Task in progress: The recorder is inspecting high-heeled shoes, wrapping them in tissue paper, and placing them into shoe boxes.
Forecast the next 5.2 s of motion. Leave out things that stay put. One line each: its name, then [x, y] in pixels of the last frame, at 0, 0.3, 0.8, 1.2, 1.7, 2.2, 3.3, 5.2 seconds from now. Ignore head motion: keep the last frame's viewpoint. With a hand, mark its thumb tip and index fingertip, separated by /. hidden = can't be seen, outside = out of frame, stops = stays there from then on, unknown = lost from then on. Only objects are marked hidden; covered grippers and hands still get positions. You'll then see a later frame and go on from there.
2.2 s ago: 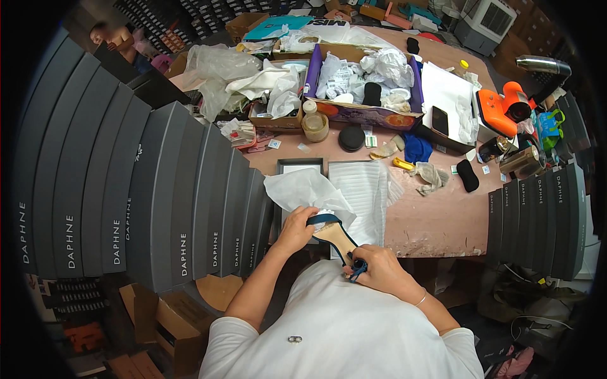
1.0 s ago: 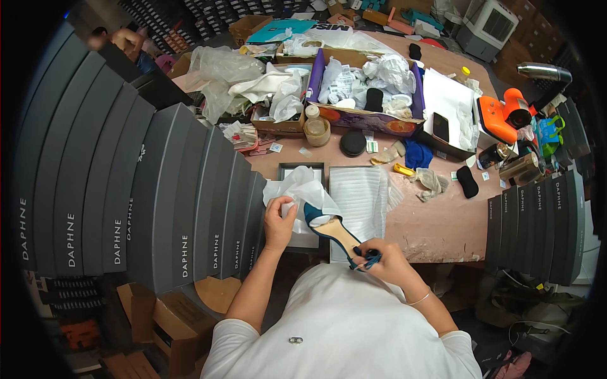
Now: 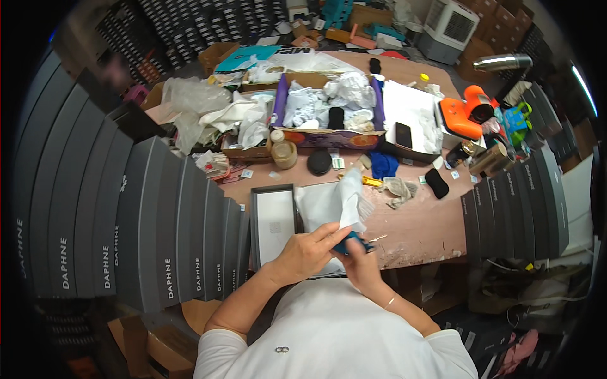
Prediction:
teal high-heeled sandal: [343, 233] [357, 221] [345, 235] [336, 234] [315, 231] [325, 224] [323, 220] hidden
white tissue shoe wrapper: [337, 201] [354, 207] [355, 222] [342, 225] [315, 229] [324, 220] [322, 219] hidden
white ribbed foam liner: [322, 216] [322, 216] [322, 216] [322, 216] [322, 216] [322, 216] [357, 207] [324, 242]
left hand: [325, 250]/[346, 228] [356, 262]/[378, 244] [320, 237]/[333, 219] [308, 237]/[316, 220] [302, 255]/[306, 242] [303, 213]/[289, 193] [339, 228]/[326, 214] [333, 244]/[311, 230]
right hand: [345, 243]/[341, 233] [353, 249]/[352, 240] [332, 244]/[334, 231] [366, 227]/[367, 207] [297, 280]/[280, 266] [333, 265]/[341, 234] [371, 264]/[371, 264] [311, 205]/[314, 198]

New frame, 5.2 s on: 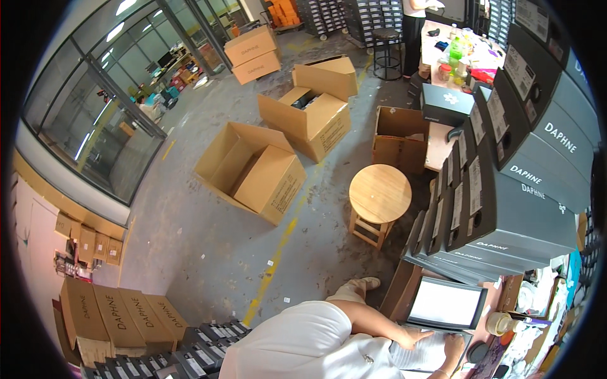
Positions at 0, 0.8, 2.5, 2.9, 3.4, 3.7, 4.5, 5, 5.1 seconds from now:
white ribbed foam liner: [425, 352] [457, 357] hidden hidden hidden hidden hidden hidden hidden
left hand: [410, 349]/[429, 331] [426, 322]/[431, 312] unknown
right hand: [448, 336]/[451, 338] [394, 340]/[406, 336] unknown

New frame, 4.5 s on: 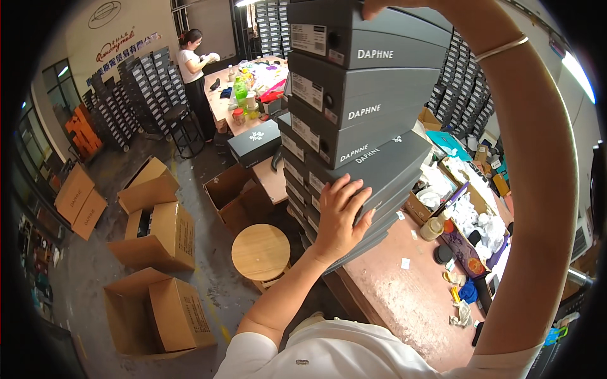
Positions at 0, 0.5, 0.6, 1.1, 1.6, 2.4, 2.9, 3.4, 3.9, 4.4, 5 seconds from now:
grey shoe box base: [379, 8] [517, 111] [500, 212] [417, 310] [426, 301] stops
grey DAPHNE shoe box lid: [489, 20] [548, 89] [531, 192] [416, 304] [431, 298] [392, 264] stops
white ribbed foam liner: hidden hidden hidden hidden hidden [432, 291] [410, 280] [410, 280] [410, 280] [427, 281] [438, 288]
small white sachets: hidden hidden hidden hidden hidden hidden [418, 293] [398, 288] [403, 292] [399, 293] hidden
teal high-heeled sandal: hidden hidden hidden hidden hidden hidden [430, 288] [430, 288] [455, 322] [451, 328] [451, 328]
white tissue shoe wrapper: hidden hidden hidden hidden hidden hidden [437, 284] [437, 284] [462, 315] [469, 311] [469, 311]
left hand: [373, 210]/[372, 191] [411, 245]/[424, 223] [408, 232]/[443, 231] [402, 296]/[401, 300] [411, 281]/[408, 268] [386, 337]/[389, 337] [414, 289]/[415, 288] [407, 282]/[409, 286] [411, 289]/[412, 290] [405, 298]/[403, 294] [406, 299]/[408, 282]
right hand: [381, 17]/outside [537, 188]/[561, 170] [505, 287]/[523, 284] [417, 335]/[420, 333] [440, 319]/[431, 316] [407, 304]/[411, 300] [419, 303]/[423, 295] [401, 306]/[409, 307] [440, 334]/[444, 335] [420, 311]/[422, 308] [408, 348]/[403, 346]

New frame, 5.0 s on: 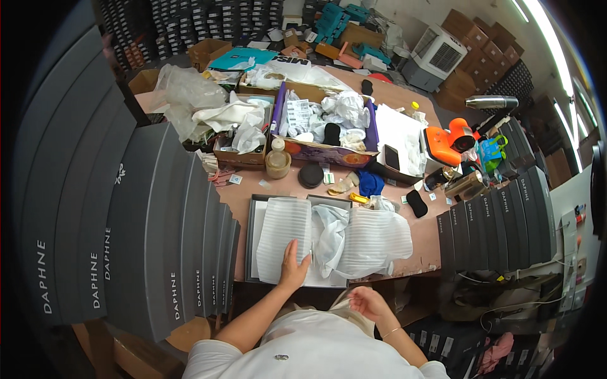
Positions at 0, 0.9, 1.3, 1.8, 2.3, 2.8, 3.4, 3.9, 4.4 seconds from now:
grey shoe box base: [328, 242] [347, 241] [322, 241] stops
white ribbed foam liner: [327, 242] [346, 242] [322, 244] [326, 240] stops
teal high-heeled sandal: [328, 239] [347, 235] [322, 236] [327, 233] [303, 260] [292, 250] [306, 259] [279, 249] [345, 227]
white tissue shoe wrapper: [328, 237] [348, 232] [322, 233] [323, 224] [293, 235] [291, 233] [293, 220] [335, 255] [269, 225]
left hand: [311, 257]/[296, 239] [319, 247]/[321, 233] [304, 252]/[293, 238] [299, 271]/[297, 260] [298, 252]/[310, 246] [257, 242]/[275, 231] [258, 186]/[272, 183] [376, 306]/[379, 295] [286, 256]/[274, 248]
right hand: [360, 286]/[354, 288] [373, 251]/[375, 232] [338, 245]/[350, 227] [340, 227]/[340, 203] [337, 246]/[337, 232] [301, 295]/[302, 261] [318, 304]/[316, 280] [317, 277]/[317, 262] [348, 272]/[354, 252]

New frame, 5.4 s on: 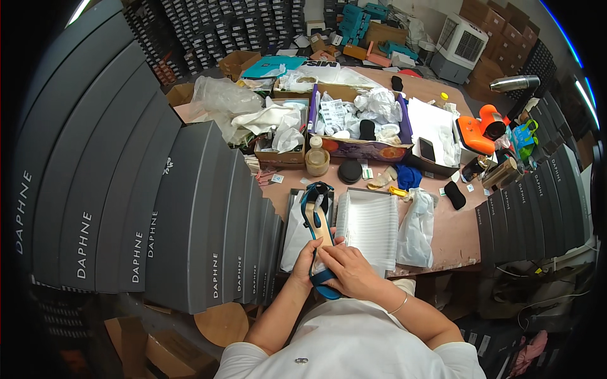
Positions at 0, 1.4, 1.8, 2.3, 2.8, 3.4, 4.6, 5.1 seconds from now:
teal high-heeled sandal: [322, 237] [317, 236] [313, 215] stops
teal high-heeled sandal: [416, 227] [416, 227] [418, 223] [353, 215] [332, 235] [387, 225] [353, 234] [355, 236]
white tissue shoe wrapper: [416, 227] [416, 227] [418, 223] [354, 214] [332, 251] [327, 243] [372, 213] [372, 213]
left hand: [319, 239]/[332, 230] [309, 223]/[311, 216] [334, 250]/[327, 236] [370, 245]/[359, 229] [317, 251]/[323, 241] [284, 236]/[298, 226] [346, 240]/[356, 233] [349, 240]/[356, 237]
right hand: [326, 283]/[320, 253] [370, 236]/[365, 232] [413, 240]/[418, 238] [400, 229]/[402, 213] [365, 275]/[362, 261] [402, 239]/[409, 222] [353, 275]/[355, 256] [344, 277]/[352, 265]

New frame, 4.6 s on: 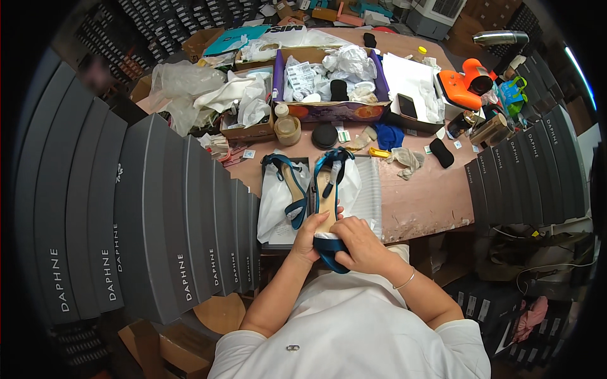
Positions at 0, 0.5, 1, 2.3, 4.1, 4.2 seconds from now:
teal high-heeled sandal: [328, 208] [332, 210] [378, 197] [329, 225] [348, 229] [347, 229]
left hand: [325, 213]/[336, 204] [329, 213]/[337, 208] [297, 183]/[282, 181] [320, 200]/[334, 208] [346, 243]/[349, 240] [347, 243]/[350, 239]
right hand: [336, 252]/[336, 231] [327, 254]/[335, 240] [384, 224]/[373, 200] [348, 258]/[334, 229] [335, 219]/[331, 195] [338, 213]/[332, 194]

